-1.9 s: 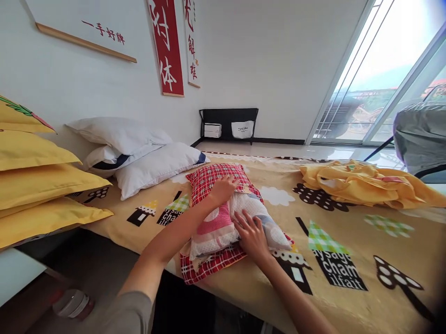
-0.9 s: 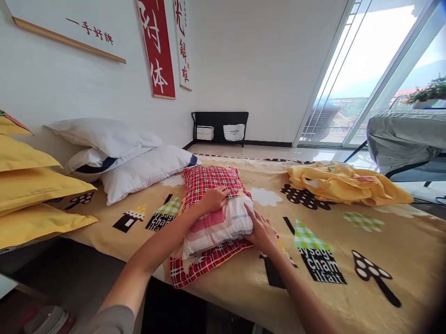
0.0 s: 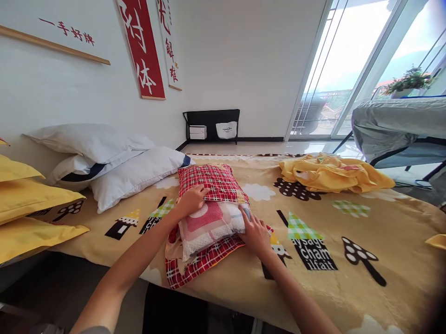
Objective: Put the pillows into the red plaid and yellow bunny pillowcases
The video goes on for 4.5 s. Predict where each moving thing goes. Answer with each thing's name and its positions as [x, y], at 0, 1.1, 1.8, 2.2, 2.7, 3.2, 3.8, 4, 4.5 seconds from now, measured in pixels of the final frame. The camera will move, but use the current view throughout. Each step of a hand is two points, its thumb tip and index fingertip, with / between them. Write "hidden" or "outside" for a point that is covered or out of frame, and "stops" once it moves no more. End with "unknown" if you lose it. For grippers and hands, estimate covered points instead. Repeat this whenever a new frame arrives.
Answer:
pink and white patchwork pillow: [213, 224] [210, 219] [213, 223] [214, 225] [213, 225] [211, 227] [215, 221] [216, 213] [210, 219]
left hand: [203, 198]/[209, 193] [173, 226]/[176, 221] [234, 208]/[236, 207] [220, 207]/[220, 208] [243, 196]/[243, 192] [234, 205]/[238, 204] [173, 216]/[173, 217] [179, 221]/[180, 224] [182, 237]/[178, 221]
right hand: [242, 227]/[240, 206] [222, 237]/[208, 222] unknown

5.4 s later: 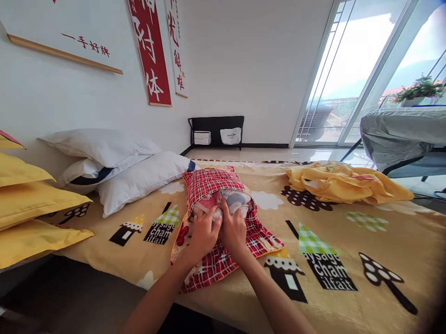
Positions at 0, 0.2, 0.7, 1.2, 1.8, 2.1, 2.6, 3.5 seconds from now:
red plaid pillowcase: [217, 243] [218, 237] [221, 231] [219, 227] [215, 205] [216, 207] [216, 227] [219, 211]
pink and white patchwork pillow: [222, 205] [218, 200] [217, 194] [219, 196] [219, 219] [218, 222] [218, 222] hidden
left hand: [218, 218]/[219, 206] [209, 226]/[211, 211] [208, 223]/[211, 217] [237, 250]/[236, 245] [217, 239]/[218, 237] [194, 244]/[191, 245] [185, 226]/[183, 228] [191, 184]/[184, 191]
right hand: [224, 217]/[224, 198] [225, 211]/[220, 192] [226, 195]/[223, 180] [230, 197]/[225, 184] [236, 230]/[231, 219] [250, 262]/[235, 232] [251, 251]/[246, 237] [240, 185]/[242, 195]

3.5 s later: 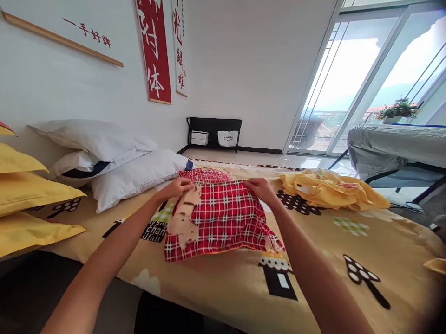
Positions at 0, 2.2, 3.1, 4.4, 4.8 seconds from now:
red plaid pillowcase: [220, 212] [210, 231] [233, 240] [248, 237] [246, 239]
left hand: [194, 183]/[186, 190] [187, 185]/[187, 182] [206, 212]/[208, 204] [180, 204]/[174, 210] [179, 211]/[176, 216]
right hand: [241, 187]/[241, 197] [243, 191]/[241, 199] [276, 215]/[272, 208] [346, 264]/[351, 271] [347, 259]/[348, 262]

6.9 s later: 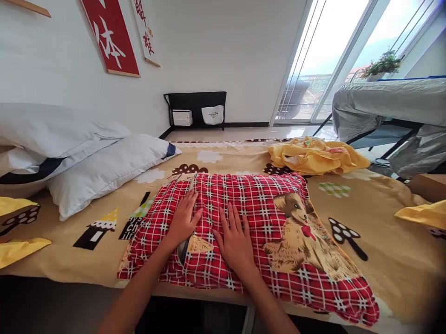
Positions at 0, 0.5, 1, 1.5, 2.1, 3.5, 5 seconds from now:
left hand: [203, 211]/[202, 193] [223, 224]/[225, 205] [224, 231]/[224, 210] [224, 232]/[224, 211] [224, 233]/[224, 212] [219, 245]/[221, 222] [180, 214]/[189, 202]
right hand: [214, 231]/[221, 209] [217, 234]/[220, 213] [315, 260]/[313, 246] [275, 233]/[270, 215] [294, 257]/[294, 241] [315, 240]/[325, 215] [190, 224]/[188, 204]

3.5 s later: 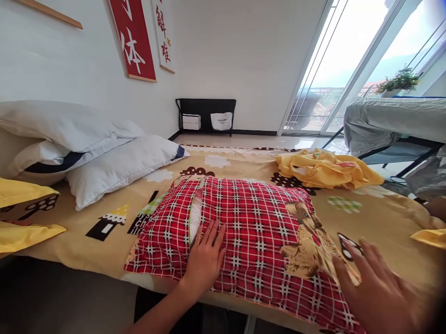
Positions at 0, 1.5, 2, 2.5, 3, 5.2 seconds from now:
left hand: [225, 247]/[228, 225] [190, 213]/[199, 202] [203, 187]/[206, 179] [207, 191]/[209, 192] [199, 186]/[202, 187] [71, 219]/[53, 216]
right hand: [323, 251]/[334, 226] [197, 224]/[197, 205] [192, 265]/[188, 243] [193, 272]/[186, 253] [205, 240]/[206, 221] [213, 237]/[211, 219]

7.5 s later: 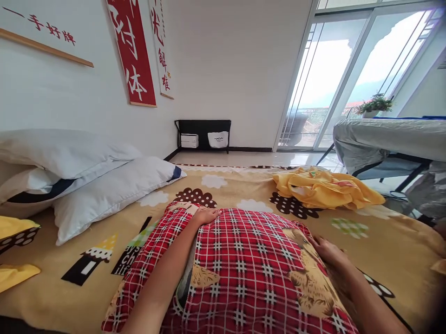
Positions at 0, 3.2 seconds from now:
pink and white patchwork pillow: [187, 276] [192, 246]
left hand: [221, 211]/[219, 210] [113, 296]/[107, 303]

